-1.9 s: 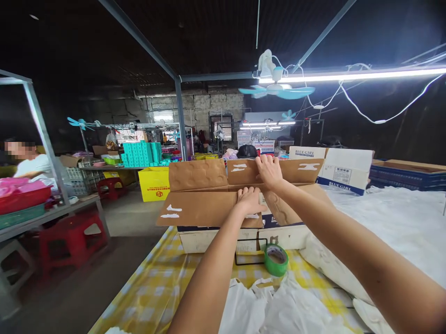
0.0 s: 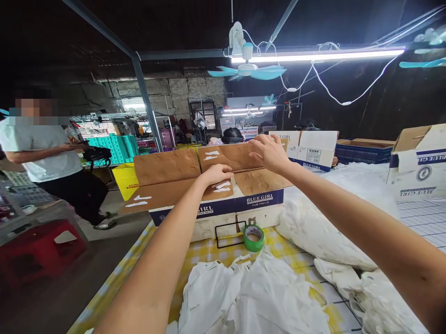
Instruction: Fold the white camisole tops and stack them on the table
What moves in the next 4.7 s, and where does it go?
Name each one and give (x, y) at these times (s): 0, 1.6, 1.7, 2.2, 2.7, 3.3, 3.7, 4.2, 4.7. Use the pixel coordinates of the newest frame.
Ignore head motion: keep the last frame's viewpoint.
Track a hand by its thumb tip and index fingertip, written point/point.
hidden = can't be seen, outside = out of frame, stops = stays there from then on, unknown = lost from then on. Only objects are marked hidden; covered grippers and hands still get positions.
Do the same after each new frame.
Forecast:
crumpled heap of white camisoles: (251, 297) (251, 297) (260, 330) outside outside (260, 324) stops
white camisole top: hidden hidden hidden hidden hidden (281, 310) (281, 305) (362, 289) hidden
left hand: (233, 176)/(232, 171) (229, 256)/(234, 248) (217, 279)/(223, 275) (216, 320)/(203, 290) outside/(251, 318) outside outside outside unknown
right hand: (252, 153)/(249, 144) (260, 249)/(254, 238) (285, 275)/(283, 277) outside outside (299, 295)/(296, 285) (303, 277)/(302, 279) (409, 222)/(413, 223) unknown

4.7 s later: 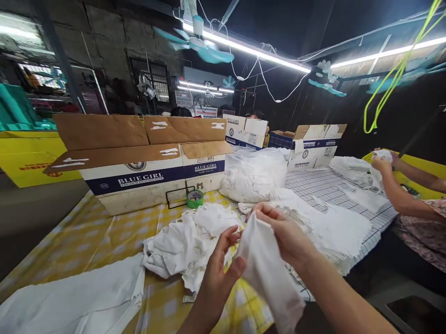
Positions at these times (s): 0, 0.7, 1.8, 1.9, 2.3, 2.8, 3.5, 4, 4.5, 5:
crumpled heap of white camisoles: (192, 243) (192, 243) (192, 243) (192, 243) (192, 243) (192, 243) (192, 243) (192, 243) (192, 243) (201, 237)
white camisole top: (268, 269) outside outside outside outside outside outside outside (260, 327) outside
left hand: (241, 256)/(237, 232) (228, 326)/(232, 313) outside outside outside outside outside outside/(241, 333) (218, 300)/(224, 283) (203, 277)/(213, 265)
right hand: (260, 212)/(259, 216) (239, 270)/(236, 270) outside/(261, 326) outside outside outside (244, 322)/(240, 310) outside (277, 294)/(277, 304) (271, 327)/outside

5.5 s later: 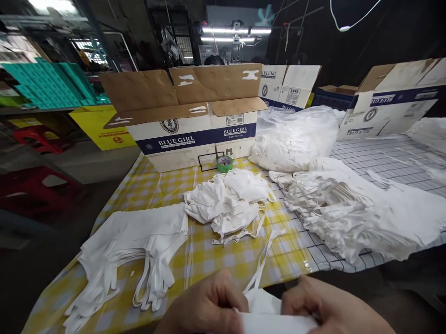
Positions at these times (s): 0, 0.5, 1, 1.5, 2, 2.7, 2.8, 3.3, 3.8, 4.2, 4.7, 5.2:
white camisole top: (268, 314) (244, 264) (242, 272) (267, 280) (249, 280) (253, 246) (258, 251) outside (248, 294) (246, 286) (273, 326) (272, 331)
left hand: (245, 331)/outside (218, 246)/(219, 235) (224, 258)/(226, 259) (228, 260)/(230, 267) (219, 251)/(229, 251) (189, 241)/(198, 233) (195, 256)/(205, 243) outside/(272, 266) (246, 244)/(245, 241) (252, 256)/(247, 244) (230, 288)/(231, 260) outside/(196, 323)
right hand: outside (262, 230)/(263, 226) (262, 253)/(263, 260) (284, 240)/(283, 244) (276, 232)/(274, 236) (307, 241)/(292, 230) (321, 239)/(303, 225) (287, 297)/(263, 282) (252, 307)/(263, 280) (248, 306)/(245, 285) (284, 325)/(300, 328) outside

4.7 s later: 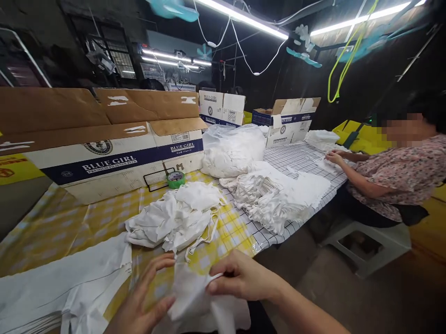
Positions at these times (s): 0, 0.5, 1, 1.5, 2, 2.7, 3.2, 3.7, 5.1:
white camisole top: (202, 302) (198, 304) (195, 263) (191, 249) (192, 252) (204, 263) (206, 262) (208, 258) (183, 242)
left hand: (173, 297)/(176, 272) outside (130, 276)/(122, 288) (128, 247)/(125, 255) (131, 247)/(128, 258) (207, 272)/(212, 255) (204, 271)/(211, 262) (203, 271)/(209, 265) (132, 239)/(130, 243)
right hand: (208, 294)/(225, 294) (246, 303)/(255, 274) (245, 220)/(253, 225) (239, 208)/(248, 213) (235, 206)/(239, 211) (231, 252)/(226, 244) (239, 246)/(235, 245) (239, 230)/(235, 222) (218, 197)/(216, 197)

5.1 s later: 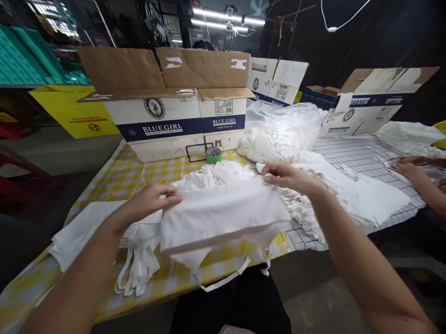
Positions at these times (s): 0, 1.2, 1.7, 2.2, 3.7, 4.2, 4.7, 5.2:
white camisole top: (224, 218) (216, 216) (217, 213) (218, 215) (212, 216) stops
left hand: (179, 200)/(177, 203) (250, 258)/(258, 245) (250, 255)/(258, 244) (250, 253)/(256, 239) (237, 226)/(239, 221) (237, 216)/(238, 217) (238, 216)/(237, 219) (239, 220)/(239, 221)
right hand: (268, 181)/(264, 181) (277, 275)/(277, 292) (337, 291)/(323, 279) (335, 241)/(331, 248) (249, 226)/(247, 231) (245, 215)/(243, 219) (244, 214)/(241, 217) (247, 218)/(247, 218)

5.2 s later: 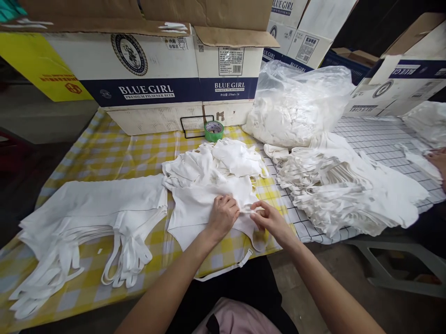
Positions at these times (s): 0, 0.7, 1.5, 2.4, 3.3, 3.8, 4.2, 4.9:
white camisole top: (211, 207) (215, 211) (200, 232) (206, 231) (208, 226) (209, 223) (211, 218) (211, 217)
left hand: (241, 211)/(240, 211) (182, 252)/(190, 238) (198, 327)/(214, 296) outside/(223, 330) (212, 305)/(214, 314) (204, 252)/(206, 241) (201, 233)/(207, 235) (206, 229)/(206, 233)
right hand: (253, 213)/(251, 211) (244, 284)/(235, 274) outside (228, 308)/outside (224, 288)/(219, 267) (219, 258)/(222, 261) (218, 242)/(222, 246) (210, 229)/(205, 231)

